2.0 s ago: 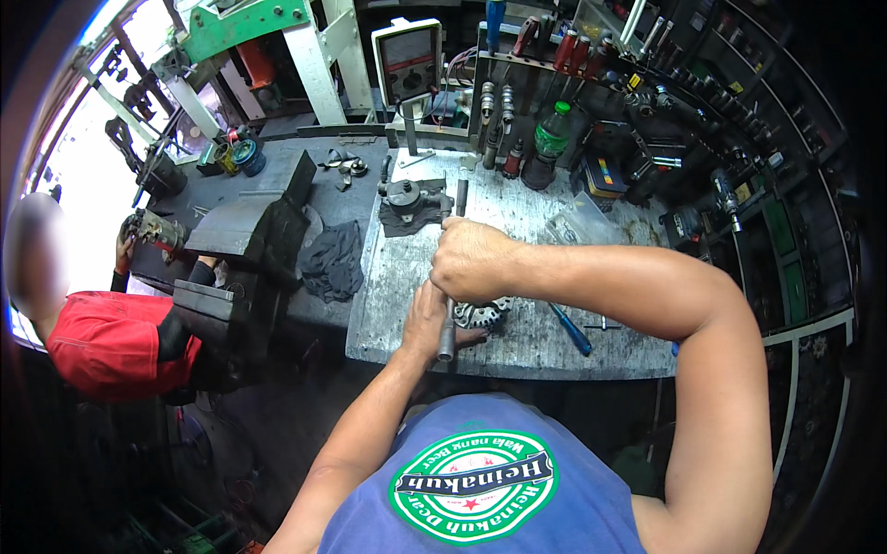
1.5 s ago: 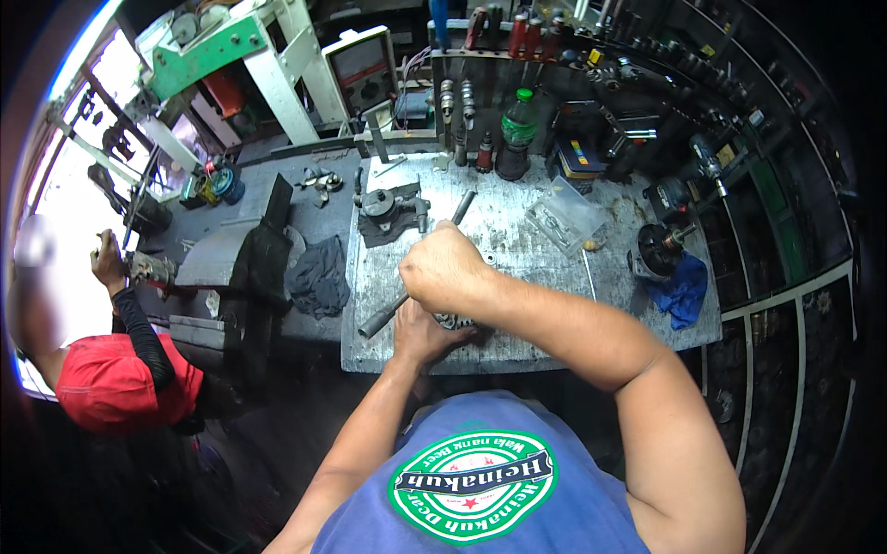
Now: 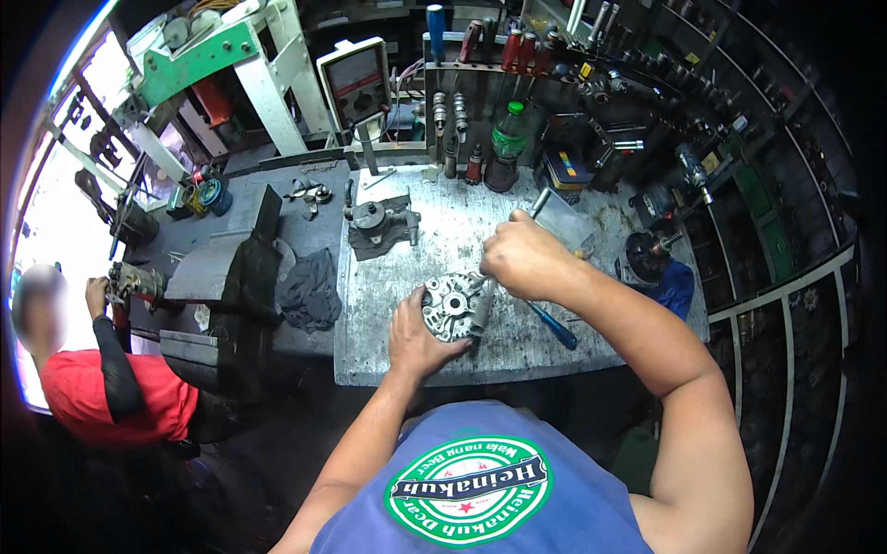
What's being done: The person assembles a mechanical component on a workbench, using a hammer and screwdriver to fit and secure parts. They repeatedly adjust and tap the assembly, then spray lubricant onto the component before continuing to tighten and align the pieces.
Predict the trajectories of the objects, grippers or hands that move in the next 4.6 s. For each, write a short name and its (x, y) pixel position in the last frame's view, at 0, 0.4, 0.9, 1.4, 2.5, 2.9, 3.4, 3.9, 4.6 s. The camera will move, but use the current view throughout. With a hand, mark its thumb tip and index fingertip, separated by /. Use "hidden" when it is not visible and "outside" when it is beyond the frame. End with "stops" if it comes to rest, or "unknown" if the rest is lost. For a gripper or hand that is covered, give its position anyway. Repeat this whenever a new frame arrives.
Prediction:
alternator housing with copper stator: (455, 306) (455, 306) (448, 309) (455, 306) (441, 313) (437, 313) (441, 311) (435, 313) (424, 306)
Y-shaped socket wrench: (507, 263) (514, 275) (484, 279) (512, 281) (474, 304) (468, 300) (582, 295) (588, 323) (599, 312)
left hand: (463, 342)/(419, 286) (464, 342)/(419, 286) (465, 343)/(418, 286) (463, 337)/(418, 284) (465, 345)/(419, 286) (462, 344)/(417, 288) (443, 337)/(387, 318) (438, 317)/(412, 317) (408, 311)/(402, 288)
right hand: (501, 274)/(499, 274) (504, 291)/(500, 292) (464, 295)/(477, 289) (499, 297)/(499, 297) (471, 328)/(478, 318) (464, 328)/(470, 318) (573, 301)/(562, 284) (580, 334)/(566, 319) (583, 327)/(581, 309)

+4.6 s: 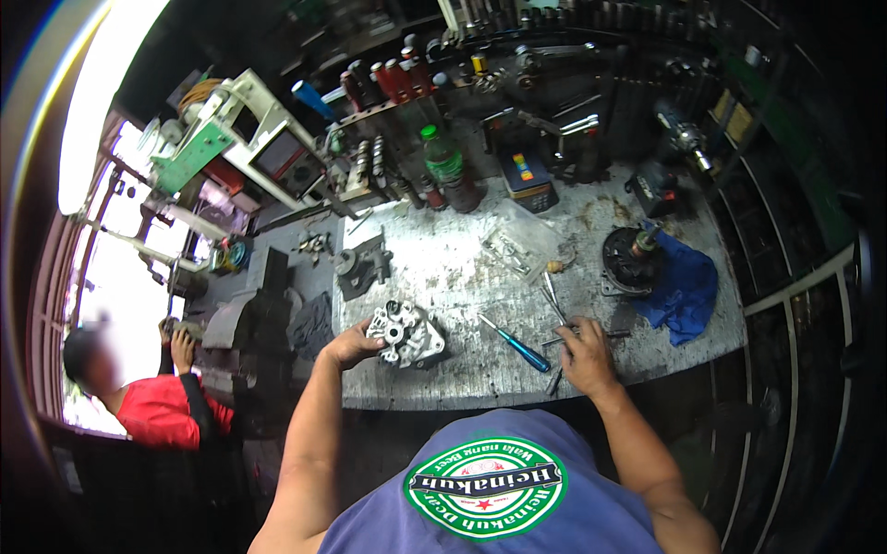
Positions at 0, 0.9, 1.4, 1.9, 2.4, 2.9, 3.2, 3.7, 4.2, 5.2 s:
alternator housing with copper stator: (406, 335) (425, 338) (421, 337) (421, 336) (418, 336) (420, 327) (417, 330) (413, 329) (413, 333) (421, 333)
small black cap: hidden (501, 234) (484, 309) (440, 337) (438, 336) (477, 334) (518, 269) (515, 223) hidden hidden
left hand: (384, 343)/(390, 320) (445, 376)/(389, 337) (424, 380)/(386, 322) (426, 378)/(389, 321) (425, 378)/(388, 320) (433, 347)/(423, 333) (433, 348)/(423, 339) (430, 347)/(419, 345) (425, 350)/(420, 342) (437, 355)/(431, 337)
right hand: (564, 348)/(557, 329) (496, 242)/(507, 237) (468, 317)/(472, 308) (439, 345)/(437, 326) (435, 344)/(435, 329) (471, 343)/(472, 320) (514, 279)/(516, 266) (523, 228)/(515, 225) (519, 253)/(524, 255) (444, 343)/(439, 333)

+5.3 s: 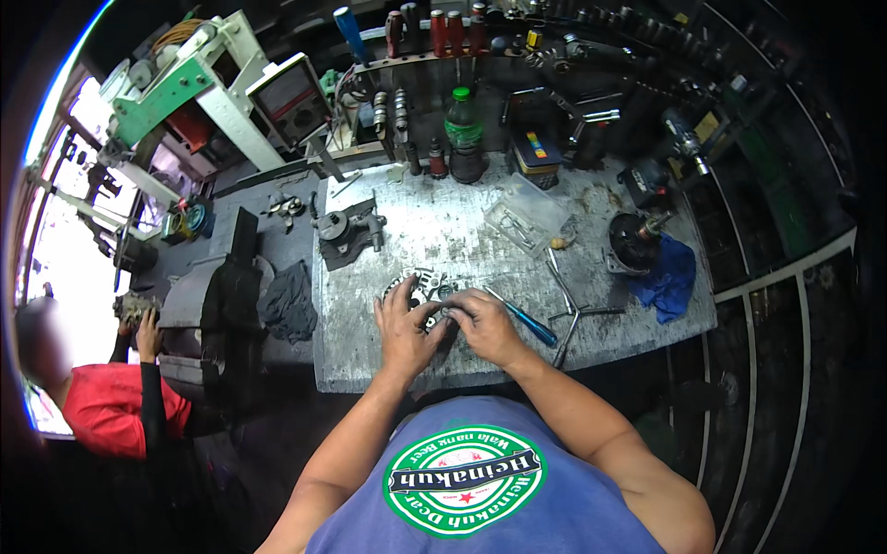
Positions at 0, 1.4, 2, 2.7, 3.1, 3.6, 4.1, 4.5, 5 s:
alternator housing with copper stator: (423, 301) (427, 298) (425, 298) (425, 297) (425, 298) (425, 298) (426, 291) (426, 290) (429, 281)
Y-shaped socket wrench: (577, 312) (577, 312) (577, 312) (577, 312) (575, 307) (575, 285) (455, 289) (437, 290) (452, 288)
left hand: (444, 325)/(438, 305) (436, 318)/(428, 302) (432, 316)/(426, 301) (435, 318)/(430, 301) (438, 318)/(433, 300) (437, 316)/(432, 300) (451, 314)/(445, 296) (452, 316)/(444, 299) (458, 304)/(453, 284)
right hand: (453, 312)/(448, 300) (447, 332)/(443, 310) (439, 331)/(439, 317) (436, 333)/(441, 319) (565, 303)/(575, 292) (563, 281)/(576, 272) (458, 304)/(453, 295) (426, 256)/(444, 276) (451, 275)/(449, 273)

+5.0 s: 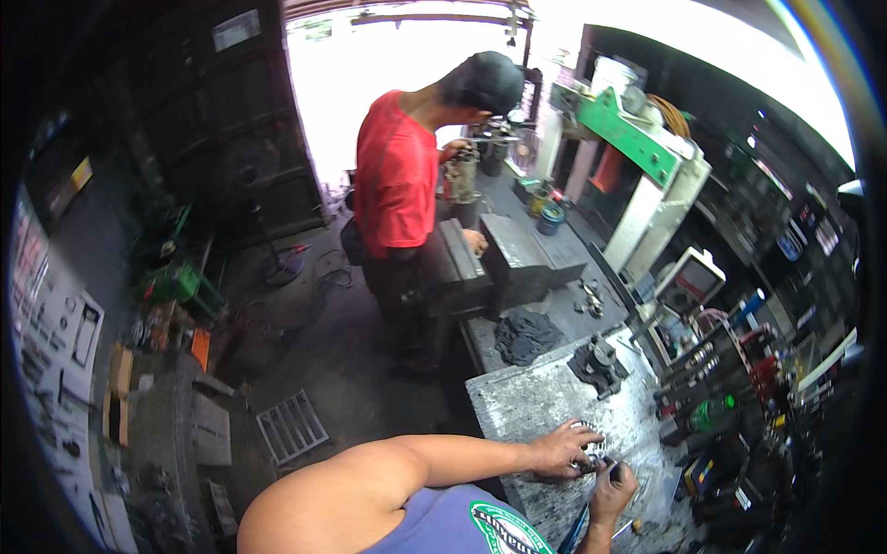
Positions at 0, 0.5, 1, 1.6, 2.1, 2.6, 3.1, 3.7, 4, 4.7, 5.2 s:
Y-shaped socket wrench: (610, 470) (608, 463) (611, 464) (619, 463) (628, 464) (616, 451) (621, 457) (615, 464) (608, 465) (595, 545) (594, 548)
left hand: (572, 475)/(587, 466) (575, 472)/(586, 463) (574, 471)/(584, 465) (572, 475)/(590, 463) (574, 477)/(583, 467) (577, 479)/(587, 464) (575, 479)/(584, 467) (567, 477)/(576, 463) (564, 474)/(576, 461) (561, 466)/(575, 461) (559, 462)/(573, 458)
right hand: (604, 463)/(604, 461) (605, 460)/(611, 451) (602, 459)/(604, 455) (605, 462)/(606, 452) (616, 462)/(630, 457) (610, 459)/(624, 467) (624, 470)/(614, 451) (589, 480)/(603, 478) (588, 477)/(600, 477) (590, 538)/(590, 522) (594, 539)/(598, 527)

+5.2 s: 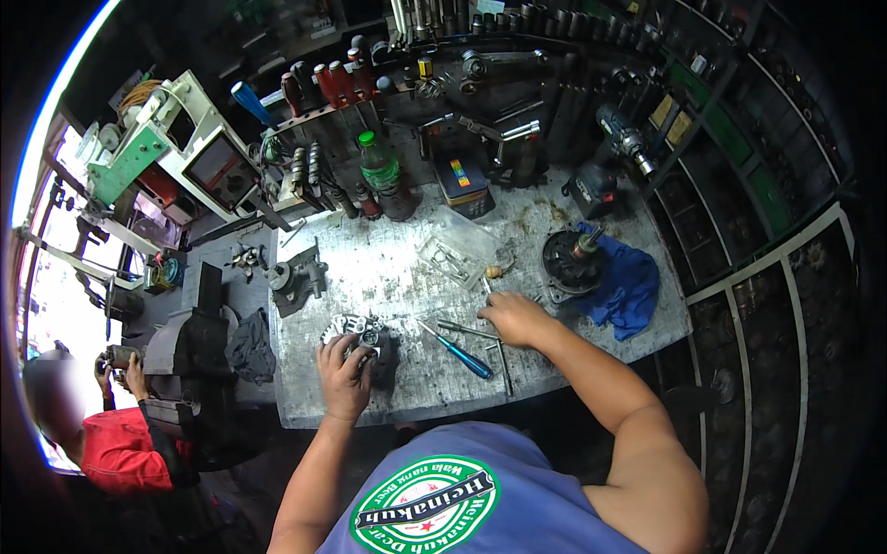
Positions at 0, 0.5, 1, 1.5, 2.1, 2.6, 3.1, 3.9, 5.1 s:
small yellowish plug with wire: (495, 271) (495, 271) (495, 271) (495, 271) (495, 271) (495, 271) (489, 273) (378, 331) (395, 339)
left hand: (371, 364)/(367, 351) (369, 364)/(364, 346) (365, 368)/(349, 337) (337, 357)/(316, 338) (339, 398)/(312, 384) (346, 397)/(317, 379) (336, 384)/(306, 363) (367, 367)/(343, 339) unknown
right hand: (498, 322)/(483, 314) (479, 256)/(472, 251) (449, 269)/(447, 263) (381, 354)/(375, 343) (386, 356)/(389, 340) (433, 312)/(437, 297) (493, 286)/(495, 267) (380, 334)/(385, 318) (403, 347)/(411, 343)

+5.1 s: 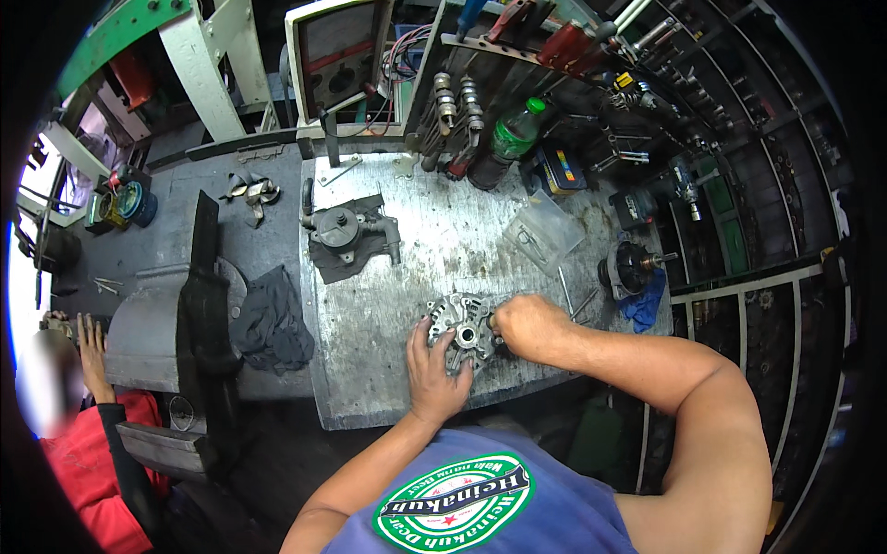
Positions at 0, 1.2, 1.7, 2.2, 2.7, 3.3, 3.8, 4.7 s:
alternator housing with copper stator: hidden (468, 335) (444, 329) (427, 323) (415, 346) (500, 374) (489, 371) (499, 399)
small yellowish plug with wire: (495, 321) (475, 320) (465, 316) (447, 299) (371, 325) hidden hidden (462, 364)
right hand: (507, 330)/(510, 326) (537, 365)/(533, 353) (514, 379)/(511, 366) (469, 369)/(472, 336) (438, 383)/(421, 358) (529, 349)/(490, 320) (530, 321)/(482, 340) (550, 353)/(501, 332)

